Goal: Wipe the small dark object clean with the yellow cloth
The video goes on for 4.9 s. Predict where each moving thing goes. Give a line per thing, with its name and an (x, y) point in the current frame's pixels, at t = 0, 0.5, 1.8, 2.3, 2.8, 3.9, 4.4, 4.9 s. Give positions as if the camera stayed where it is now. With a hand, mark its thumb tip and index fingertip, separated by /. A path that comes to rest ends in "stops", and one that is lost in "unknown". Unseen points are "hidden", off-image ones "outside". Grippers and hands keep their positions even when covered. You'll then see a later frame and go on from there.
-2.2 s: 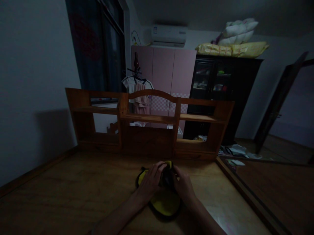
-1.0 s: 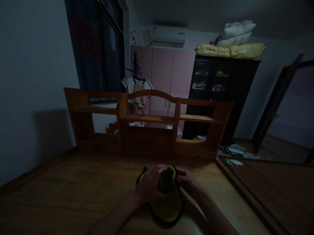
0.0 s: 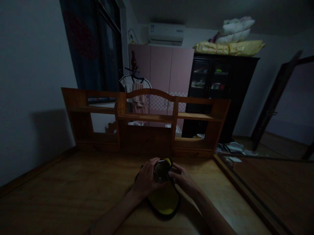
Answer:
small dark glass object: (160, 171) (162, 170) (160, 169) (160, 169) (161, 170) (160, 168) (166, 175) (165, 174)
left hand: (166, 181)/(160, 160) (167, 182)/(161, 160) (165, 176)/(159, 158) (164, 177)/(160, 158) (165, 179)/(160, 159) (162, 174)/(160, 158) (161, 180)/(171, 168) (162, 185)/(171, 166)
right hand: (170, 174)/(166, 164) (172, 166)/(168, 163) (168, 172)/(166, 163) (169, 171)/(166, 165) (170, 169)/(168, 163) (168, 171)/(165, 164) (171, 171)/(167, 167) (173, 172)/(167, 166)

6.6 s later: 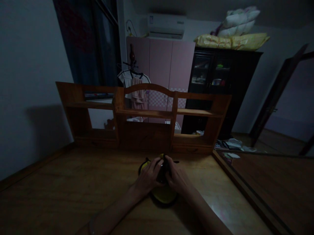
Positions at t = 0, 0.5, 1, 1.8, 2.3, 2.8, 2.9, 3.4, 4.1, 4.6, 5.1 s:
right hand: (169, 173)/(166, 157) (168, 171)/(165, 160) (167, 172)/(166, 159) (168, 168)/(166, 160) (168, 170)/(166, 164) (167, 171)/(168, 160) (167, 171)/(168, 160) (168, 170)/(168, 161) (167, 170)/(168, 162) (167, 170)/(168, 160) (168, 169)/(166, 158)

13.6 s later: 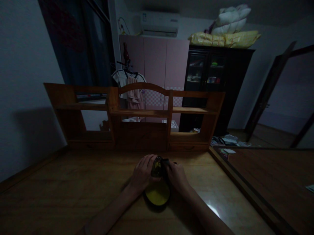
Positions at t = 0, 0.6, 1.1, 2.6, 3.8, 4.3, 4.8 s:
left hand: (158, 174)/(158, 157) (160, 172)/(156, 155) (161, 173)/(154, 154) (158, 170)/(153, 153) (157, 178)/(162, 158) (161, 178)/(163, 159) (163, 179)/(162, 158)
right hand: (167, 165)/(164, 165) (163, 165)/(159, 162) (165, 162)/(160, 165) (162, 167)/(159, 163) (161, 169)/(160, 165) (163, 168)/(161, 160) (165, 166)/(161, 166)

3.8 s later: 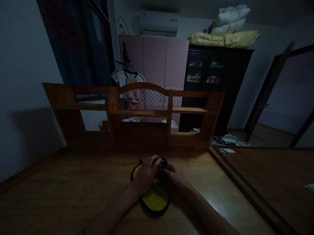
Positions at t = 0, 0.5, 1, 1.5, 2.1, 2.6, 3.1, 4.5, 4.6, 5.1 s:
left hand: (157, 178)/(162, 158) (161, 178)/(163, 160) (163, 179)/(162, 159) (160, 176)/(159, 158) (160, 176)/(158, 157) (162, 177)/(160, 159) (164, 181)/(161, 160) (163, 176)/(163, 160) stops
right hand: (161, 169)/(160, 165) (163, 168)/(161, 161) (165, 167)/(161, 166) (165, 169)/(162, 158) (165, 165)/(161, 160) (164, 168)/(162, 158) (165, 165)/(162, 162) (164, 168)/(160, 162) (164, 168)/(160, 162) (163, 166)/(162, 169)

